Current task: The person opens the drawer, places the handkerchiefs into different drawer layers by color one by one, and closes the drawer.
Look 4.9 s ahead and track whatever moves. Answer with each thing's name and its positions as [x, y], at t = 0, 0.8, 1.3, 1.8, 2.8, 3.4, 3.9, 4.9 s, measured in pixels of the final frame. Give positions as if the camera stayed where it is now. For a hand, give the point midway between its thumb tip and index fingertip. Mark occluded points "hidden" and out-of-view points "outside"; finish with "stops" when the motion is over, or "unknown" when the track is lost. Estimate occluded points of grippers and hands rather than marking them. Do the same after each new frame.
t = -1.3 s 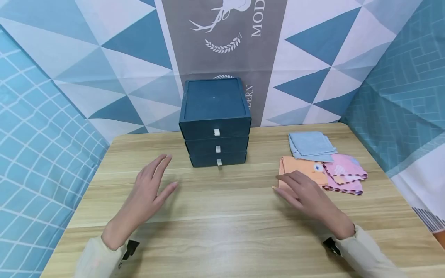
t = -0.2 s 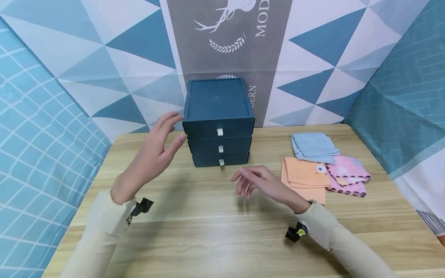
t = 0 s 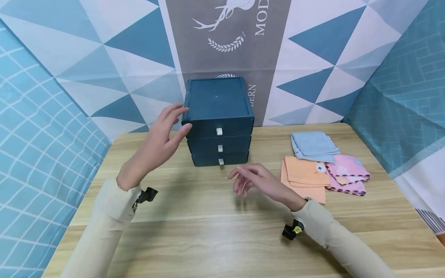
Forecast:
dark teal drawer with white tab: [219, 128] [219, 128] [220, 127] [219, 127] [219, 134] [219, 141] [220, 149] [222, 162]
left hand: [185, 118] [192, 107] stops
right hand: [229, 174] [217, 150] [206, 136] [205, 132] [205, 142] [205, 151] [207, 160] [208, 176]

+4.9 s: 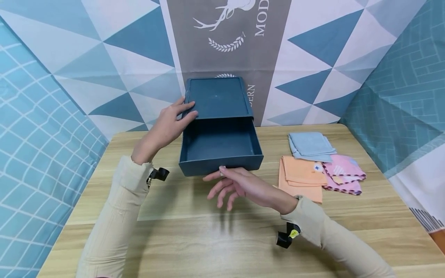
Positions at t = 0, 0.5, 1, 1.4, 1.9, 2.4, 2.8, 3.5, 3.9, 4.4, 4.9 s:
orange handkerchief: [302, 178] [302, 178] [302, 178] [302, 178] [302, 178] [301, 175] [299, 179] [298, 181] [297, 180] [296, 179] [296, 168]
right hand: [208, 176] [229, 202] [264, 187] [293, 168] [304, 164] [307, 162] [308, 168] [310, 171] [307, 166] [307, 167] [311, 164]

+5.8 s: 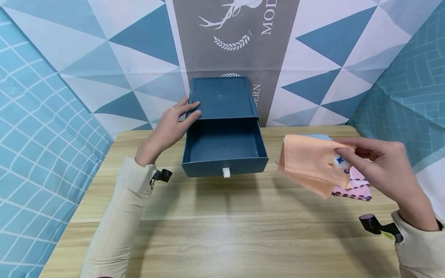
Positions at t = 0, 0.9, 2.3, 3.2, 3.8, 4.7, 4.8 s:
orange handkerchief: [314, 163] [322, 141] [289, 106] [244, 113] [231, 129] [225, 138] [225, 138]
right hand: [335, 149] [356, 128] [338, 91] [274, 91] [254, 107] [236, 122] [234, 124]

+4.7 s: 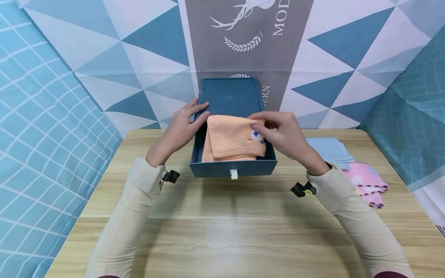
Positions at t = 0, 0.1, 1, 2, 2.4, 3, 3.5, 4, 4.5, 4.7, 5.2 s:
right hand: [246, 123] [244, 125] [244, 126] [252, 130] [263, 133] [264, 159] [242, 183] [224, 182] [218, 180] [218, 179] [219, 172]

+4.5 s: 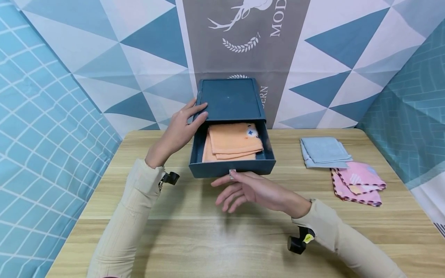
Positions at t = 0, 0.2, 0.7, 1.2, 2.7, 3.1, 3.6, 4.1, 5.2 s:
dark teal drawer with white tab: [232, 166] [233, 166] [232, 161] [231, 153] [231, 129] stops
dark teal drawer with white tab: hidden hidden hidden hidden [220, 146] [220, 146] [220, 146] [228, 145] [229, 152]
right hand: [217, 180] [217, 179] [218, 172] [218, 164] [217, 136] [222, 145] [224, 159] [217, 151] [216, 161]

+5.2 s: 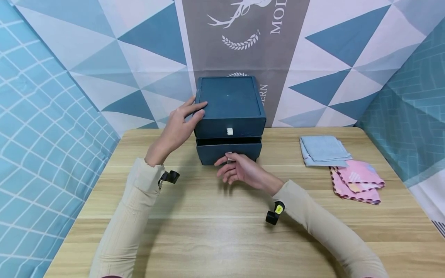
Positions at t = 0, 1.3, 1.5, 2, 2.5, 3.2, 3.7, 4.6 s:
dark teal drawer with white tab: [229, 151] [232, 174] [232, 176] [232, 182] [232, 186] stops
right hand: [216, 160] [217, 186] [218, 190] [218, 196] [217, 202] [218, 207] [243, 211] [303, 176]

